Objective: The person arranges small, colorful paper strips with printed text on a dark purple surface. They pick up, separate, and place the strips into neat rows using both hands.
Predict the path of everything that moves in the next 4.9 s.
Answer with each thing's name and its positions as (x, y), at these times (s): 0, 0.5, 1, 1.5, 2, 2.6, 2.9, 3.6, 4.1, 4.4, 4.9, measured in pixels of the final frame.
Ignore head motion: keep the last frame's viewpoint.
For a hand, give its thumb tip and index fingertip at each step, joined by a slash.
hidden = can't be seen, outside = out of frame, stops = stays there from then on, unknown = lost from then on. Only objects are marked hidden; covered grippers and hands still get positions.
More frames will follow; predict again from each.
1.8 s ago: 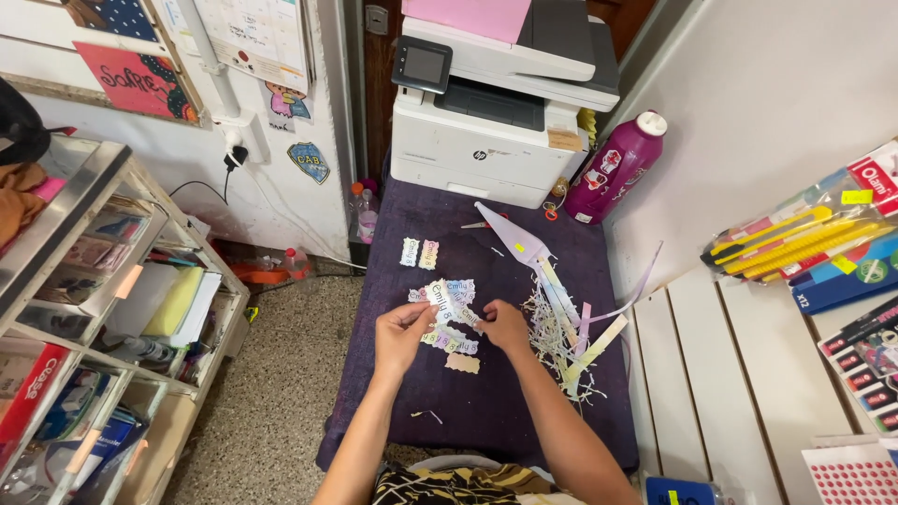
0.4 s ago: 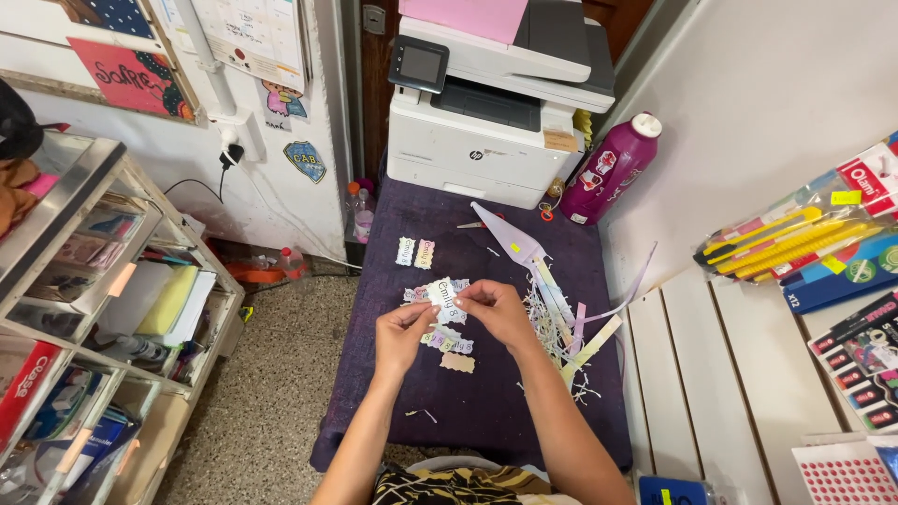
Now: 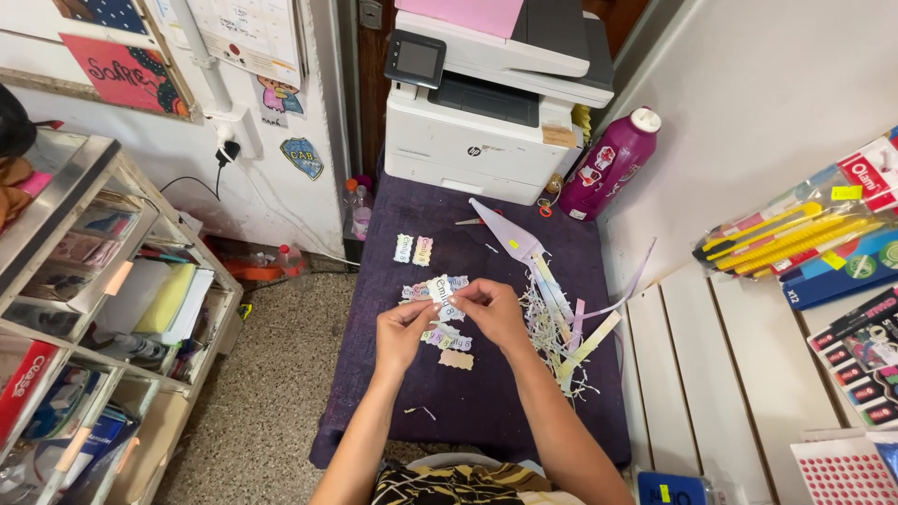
stack of pastel name labels: (443, 297) (430, 293) (427, 294) (425, 293) (422, 290) (429, 291) (432, 292) (418, 296) (407, 297) (416, 299) (421, 291)
yellow-green name label: (435, 337) (435, 337) (428, 334) (423, 332) (445, 283) (429, 290) (432, 292) (418, 296) (407, 297) (416, 299) (420, 291)
left hand: (442, 306)/(436, 300) (427, 301)/(423, 296) (424, 303)/(419, 297) (421, 301)/(417, 295) (422, 298)/(416, 293) (427, 300)/(421, 292) (429, 301)/(423, 294) (414, 303)/(409, 297) (404, 305)/(399, 299) (411, 305)/(406, 299) (420, 301)/(415, 295)
right hand: (449, 302)/(451, 294) (452, 291)/(449, 291) (420, 334)/(431, 328) (421, 333)/(427, 328) (454, 291)/(455, 286) (437, 298)/(440, 291) (439, 298)/(443, 290) (433, 310)/(430, 301) (420, 325)/(425, 304) (438, 319)/(436, 309) (444, 291)/(447, 283)

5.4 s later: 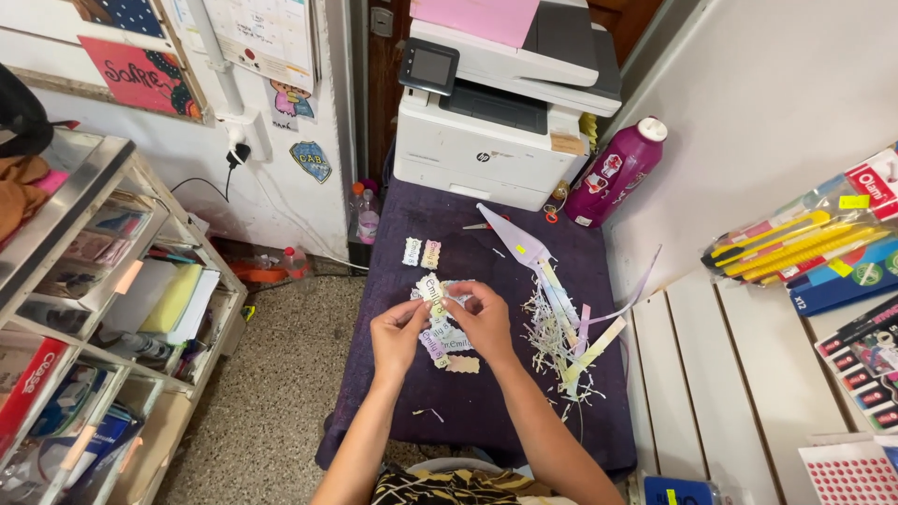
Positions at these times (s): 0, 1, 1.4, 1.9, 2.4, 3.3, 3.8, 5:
stack of pastel name labels: (434, 297) (435, 299) (437, 299) (446, 299) (454, 301) (444, 301) stops
light blue name label: (452, 334) (450, 336) (457, 334) (478, 301) (458, 301) (444, 301) (441, 302) hidden
purple name label: (434, 349) (434, 349) (434, 349) (434, 349) (434, 349) (440, 349) (440, 346) (445, 297)
left hand: (433, 304)/(427, 298) (433, 306)/(429, 300) (435, 306)/(430, 299) (443, 307)/(437, 300) (454, 312)/(450, 304) (441, 309)/(435, 302) stops
right hand: (441, 302)/(447, 290) (457, 350)/(462, 338) (471, 343)/(470, 338) (483, 300)/(485, 293) (460, 297)/(464, 290) (436, 338)/(449, 334) (442, 346)/(446, 341) (455, 302)/(456, 291)

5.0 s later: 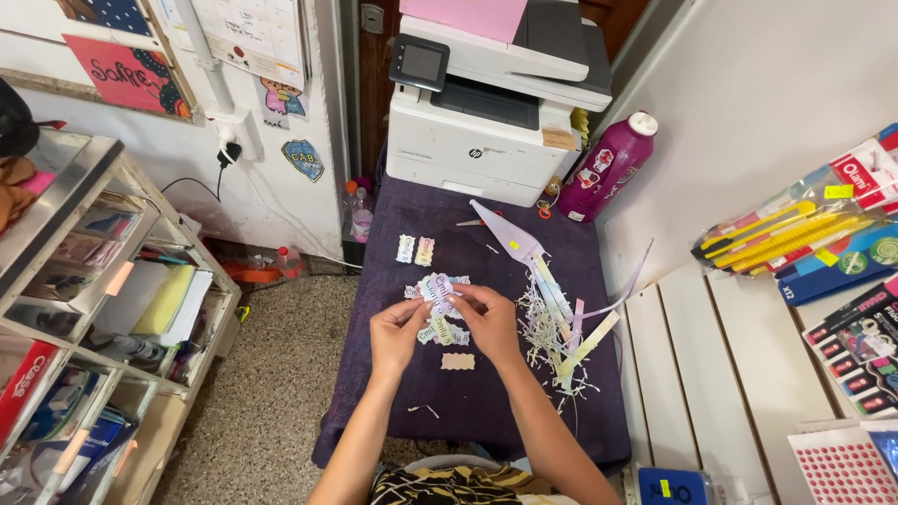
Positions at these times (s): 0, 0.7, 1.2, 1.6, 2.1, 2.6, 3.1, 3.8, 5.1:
yellow name label: (439, 330) (439, 330) (439, 329) (439, 331) (446, 325) (440, 295) (439, 299) (435, 292) (427, 300)
right hand: (448, 298)/(450, 287) (445, 295)/(448, 298) (435, 340)/(451, 330) (440, 344)/(451, 332) (449, 329)/(451, 324) (446, 297)/(448, 288) (443, 303)/(446, 293) (460, 292)/(463, 286) (464, 289)/(470, 282)

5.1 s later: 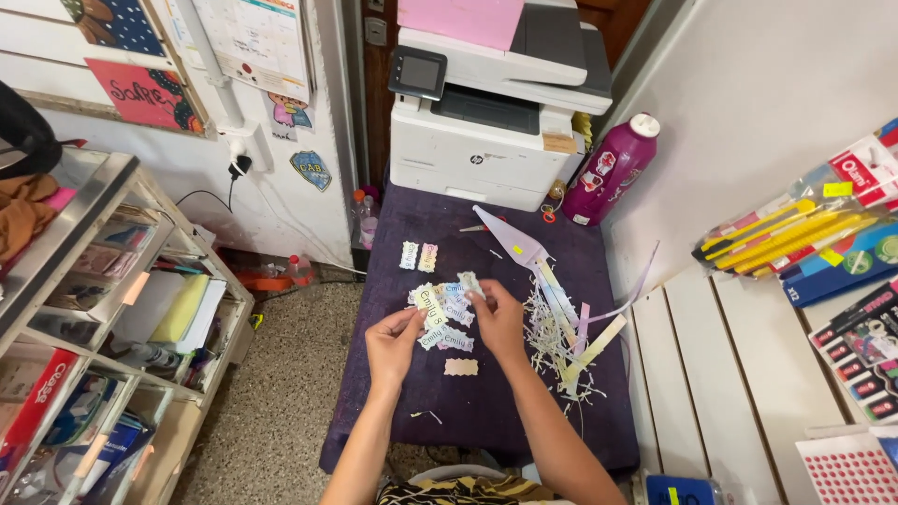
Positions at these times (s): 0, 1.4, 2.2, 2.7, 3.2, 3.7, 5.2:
stack of pastel name labels: (428, 306) (441, 298) (442, 297) (444, 299) (446, 299) (449, 299) (431, 302)
whitish name label: (470, 286) (441, 298) (442, 297) (444, 299) hidden hidden hidden
blue-lilac name label: (456, 341) (456, 341) (454, 339) (465, 314) (450, 299) (449, 299) (430, 302)
left hand: (427, 312)/(420, 308) (441, 305)/(434, 299) (442, 305)/(434, 300) (441, 306)/(433, 300) (445, 305)/(437, 299) (448, 308)/(441, 301) (430, 308)/(424, 302)
right hand: (467, 294)/(472, 288) (461, 295)/(464, 298) (457, 349)/(462, 341) (474, 308)/(472, 301) (458, 300)/(461, 294) (453, 302)/(457, 297) (433, 297)/(441, 290)

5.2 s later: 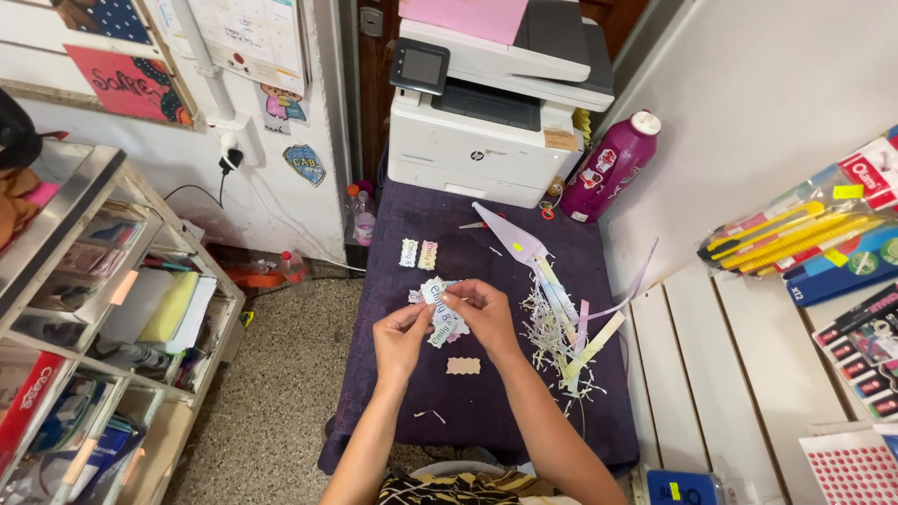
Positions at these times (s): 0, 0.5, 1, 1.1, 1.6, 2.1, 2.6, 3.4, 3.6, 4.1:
stack of pastel name labels: (436, 300) (440, 301) (448, 299) (448, 298) (442, 303) (440, 308) (454, 260) (447, 257) stops
pale blue name label: hidden (464, 293) (458, 290) (458, 289) (472, 314) (465, 339) stops
left hand: (436, 307)/(430, 301) (438, 308)/(432, 301) (447, 311)/(440, 305) (449, 311)/(443, 306) (441, 309)/(436, 304) (436, 313)/(435, 308) (413, 328)/(417, 325) (403, 336)/(405, 329) (424, 334)/(426, 327) (443, 336)/(443, 330)
right hand: (439, 296)/(446, 288) (468, 294)/(472, 290) (453, 308)/(459, 303) (454, 310)/(461, 307) (471, 321)/(478, 310) (454, 307)/(450, 312) (455, 262)/(462, 262) (426, 283)/(438, 274) (428, 304)/(434, 282) (444, 347)/(443, 331)

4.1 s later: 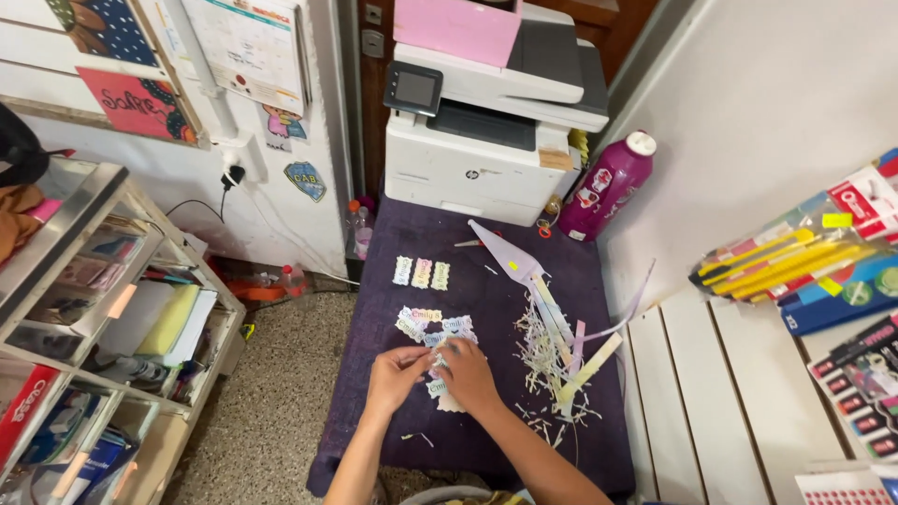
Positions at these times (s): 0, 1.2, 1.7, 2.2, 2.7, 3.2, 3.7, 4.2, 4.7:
cream name label: (436, 358) (434, 326) (424, 325) (432, 324) (444, 327) hidden hidden hidden hidden
bright blue name label: hidden hidden hidden (457, 334) (456, 328) (451, 329) (445, 328) (443, 328) (434, 325)
mint green name label: hidden (446, 387) (446, 387) (446, 387) (446, 387) (446, 387) (446, 386) (448, 388) (456, 339)
left hand: (433, 356)/(434, 349) (434, 335)/(427, 330) (425, 332)/(419, 327) (429, 329)/(424, 321) (444, 331)/(440, 323) (447, 334)/(445, 327) (440, 333)/(438, 325) (438, 334)/(436, 326) (431, 330)/(427, 322)
right hand: (437, 366)/(436, 350) (454, 331)/(452, 324) (432, 375)/(436, 363) (454, 342)/(453, 333) (460, 329)/(465, 326) (456, 331)/(461, 331) (448, 388)/(449, 369) (448, 402)/(453, 381) (463, 349)/(461, 341)

